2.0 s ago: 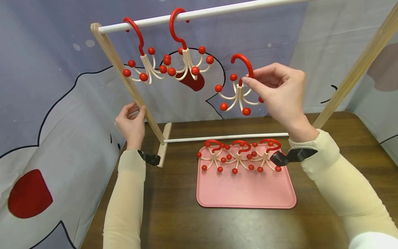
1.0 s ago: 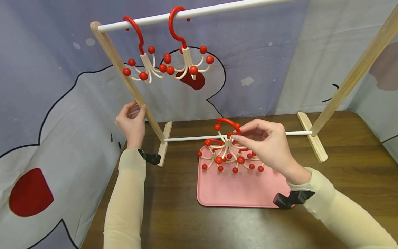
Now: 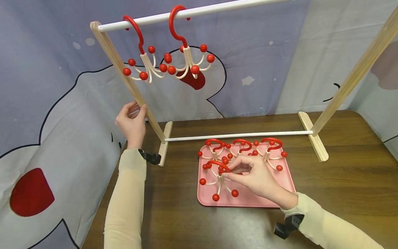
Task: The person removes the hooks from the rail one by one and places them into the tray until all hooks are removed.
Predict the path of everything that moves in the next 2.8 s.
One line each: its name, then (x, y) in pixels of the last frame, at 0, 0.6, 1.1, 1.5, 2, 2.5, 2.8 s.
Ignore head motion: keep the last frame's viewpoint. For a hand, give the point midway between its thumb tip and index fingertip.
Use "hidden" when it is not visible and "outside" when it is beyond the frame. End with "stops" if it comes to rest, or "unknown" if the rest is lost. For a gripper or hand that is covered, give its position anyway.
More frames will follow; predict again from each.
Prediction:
right hand: (224, 172) (220, 176) (220, 176) (223, 160) (224, 120) (215, 69) (199, 48)

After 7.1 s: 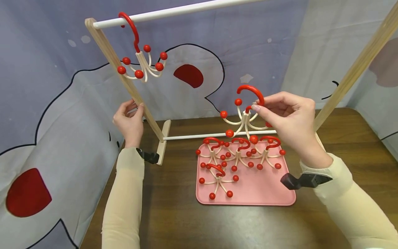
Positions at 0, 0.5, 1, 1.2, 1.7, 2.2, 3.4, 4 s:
red and cream multi-prong hook: hidden (250, 156) (250, 173) (250, 177) (248, 180) stops

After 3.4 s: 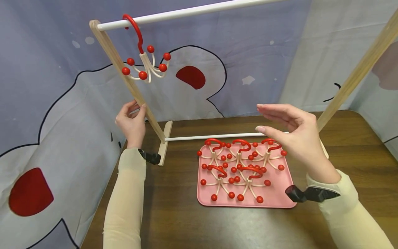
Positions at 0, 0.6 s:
right hand: (257, 119) (228, 98)

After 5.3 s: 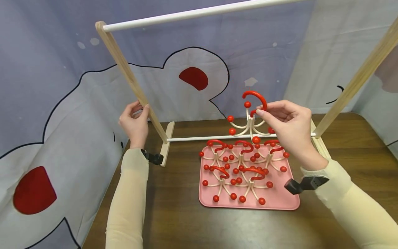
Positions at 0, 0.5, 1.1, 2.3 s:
red and cream multi-prong hook: hidden (276, 139) (294, 160) (281, 185)

